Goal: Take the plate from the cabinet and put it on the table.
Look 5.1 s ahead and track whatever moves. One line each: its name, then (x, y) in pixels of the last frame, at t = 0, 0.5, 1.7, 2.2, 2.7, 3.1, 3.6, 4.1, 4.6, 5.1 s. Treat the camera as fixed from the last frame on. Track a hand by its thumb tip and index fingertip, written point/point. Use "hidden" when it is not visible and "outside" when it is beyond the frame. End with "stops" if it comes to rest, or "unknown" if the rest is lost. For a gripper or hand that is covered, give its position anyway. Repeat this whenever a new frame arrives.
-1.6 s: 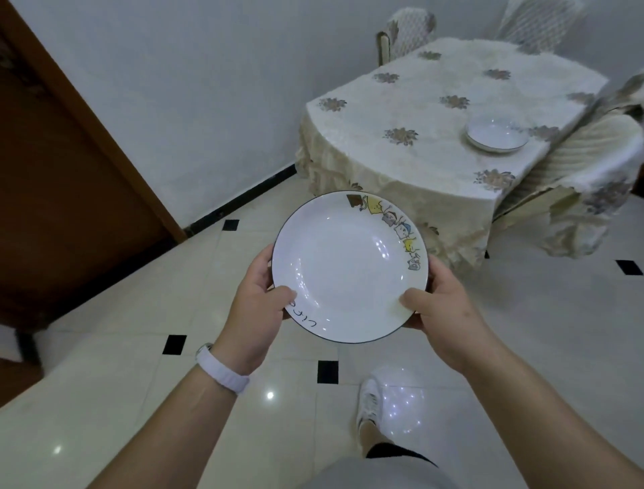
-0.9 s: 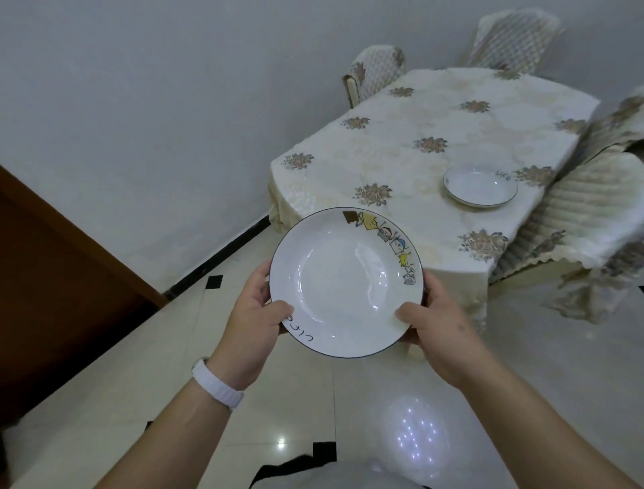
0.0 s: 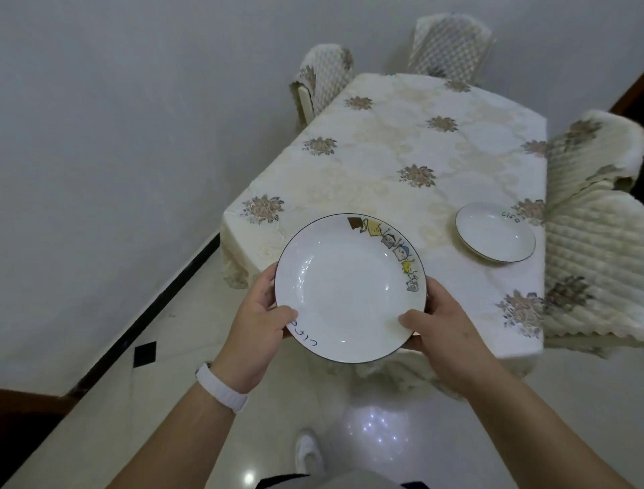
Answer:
white plate with cartoon print: (350, 287) (360, 251) (403, 188) (404, 196) stops
left hand: (293, 315)/(297, 265) (306, 265)/(317, 223) (368, 188)/(381, 165) (370, 196)/(387, 174) (376, 196)/(390, 177) (376, 196)/(383, 181) (371, 185)/(379, 176) (376, 188)/(388, 186) (422, 233)/(440, 226) (563, 420)/(587, 406)
right hand: (405, 321)/(394, 281) (402, 289)/(399, 252) (428, 216)/(429, 195) (423, 220)/(430, 207) (424, 219)/(430, 200) (424, 219)/(433, 206) (428, 212)/(437, 210) (431, 216)/(448, 214) (478, 268)/(501, 276) outside

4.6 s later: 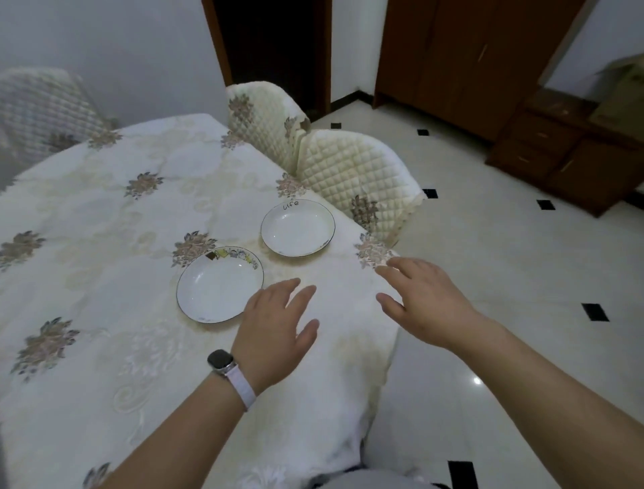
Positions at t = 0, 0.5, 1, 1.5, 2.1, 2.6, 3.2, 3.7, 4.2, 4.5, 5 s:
left hand: (312, 321)/(307, 293) (518, 315)/(503, 288) outside outside outside outside outside outside outside outside outside
right hand: (381, 295)/(382, 274) (596, 321)/(580, 302) outside outside outside outside outside outside outside outside outside

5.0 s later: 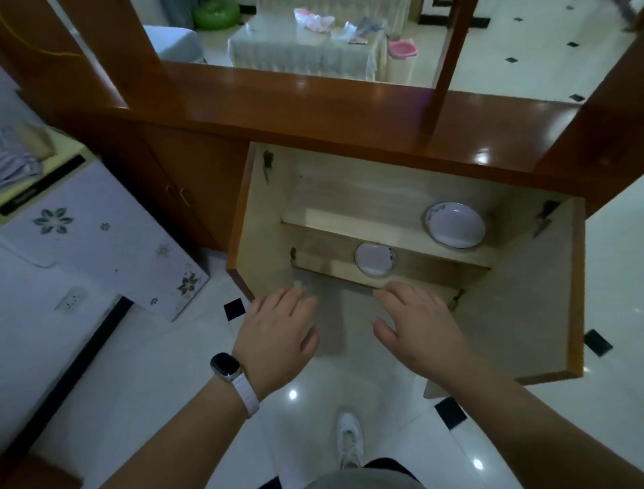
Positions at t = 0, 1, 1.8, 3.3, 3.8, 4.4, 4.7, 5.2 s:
white plate with cartoon print: (455, 225) (455, 225) (455, 225) (459, 226) (446, 237) (424, 236) (421, 226) (498, 283)
left hand: (312, 329)/(309, 308) (371, 224)/(377, 214) (422, 225)/(428, 219) (434, 227)/(444, 222) (416, 240)/(420, 228) (386, 242)/(402, 225) (375, 232)/(395, 209) (429, 277)/(462, 250)
right hand: (375, 317)/(377, 297) (431, 243)/(447, 235) (472, 240)/(481, 239) (467, 249)/(472, 242) (460, 266)/(464, 250) (446, 276)/(459, 256) (448, 273)/(468, 246) (534, 371)/(573, 326)

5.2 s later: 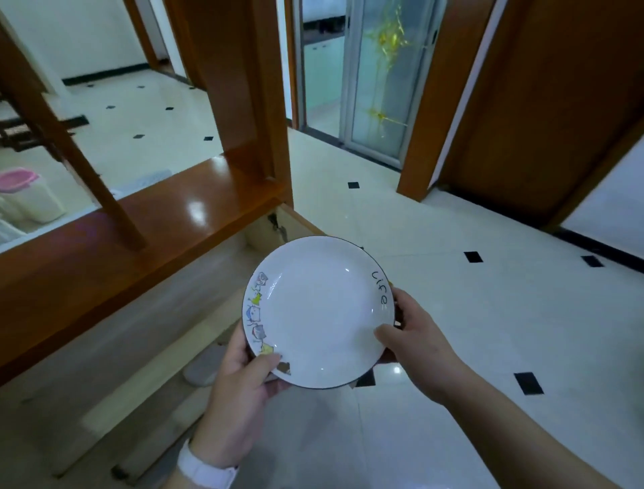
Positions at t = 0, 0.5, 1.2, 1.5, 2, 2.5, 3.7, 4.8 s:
white plate with cartoon print: (318, 312) outside outside outside outside outside outside outside
left hand: (280, 357)/(277, 316) (570, 363)/(583, 316) outside outside outside outside outside outside
right hand: (384, 334)/(366, 290) outside outside outside outside outside outside outside

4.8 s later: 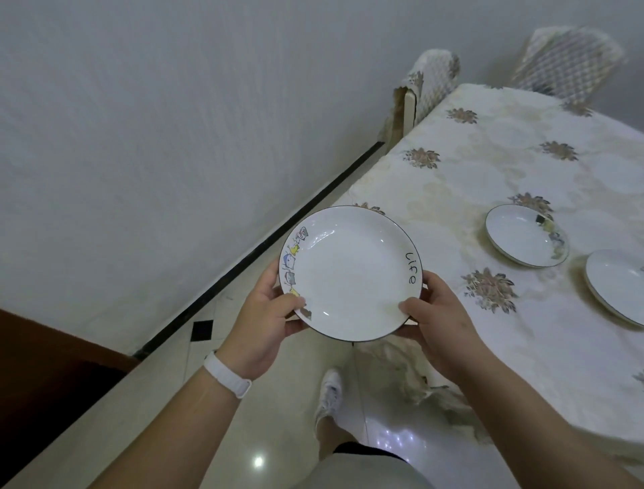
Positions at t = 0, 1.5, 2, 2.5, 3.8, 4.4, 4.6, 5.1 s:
white plate with cartoon print: (350, 273) (396, 138) (414, 147) (425, 171) (424, 176) stops
left hand: (303, 302)/(303, 256) (364, 138)/(383, 115) (384, 144)/(407, 130) (396, 165)/(416, 156) (391, 139)/(401, 140) (392, 152)/(406, 157) (400, 171)/(416, 176) (437, 325)/(467, 334)
right hand: (405, 309)/(397, 274) (404, 168)/(418, 158) (414, 175)/(434, 168) (426, 195)/(442, 191) (426, 174)/(444, 175) (407, 181)/(424, 199) (413, 202)/(431, 220) (437, 384)/(462, 411)

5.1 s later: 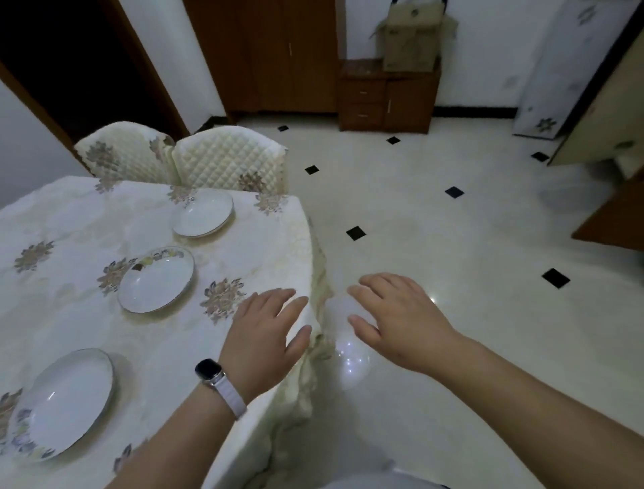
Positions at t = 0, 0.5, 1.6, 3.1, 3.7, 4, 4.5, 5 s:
left hand: (303, 329)/(299, 304) (417, 274)/(414, 255) (444, 149)/(450, 145) (595, 59)/(597, 60) (602, 28)/(608, 28) (607, 28)/(611, 28) outside outside
right hand: (356, 316)/(360, 298) (474, 279)/(475, 266) (489, 150)/(499, 155) (631, 68)/(635, 74) (634, 26)/(640, 37) (639, 31)/(642, 42) outside outside

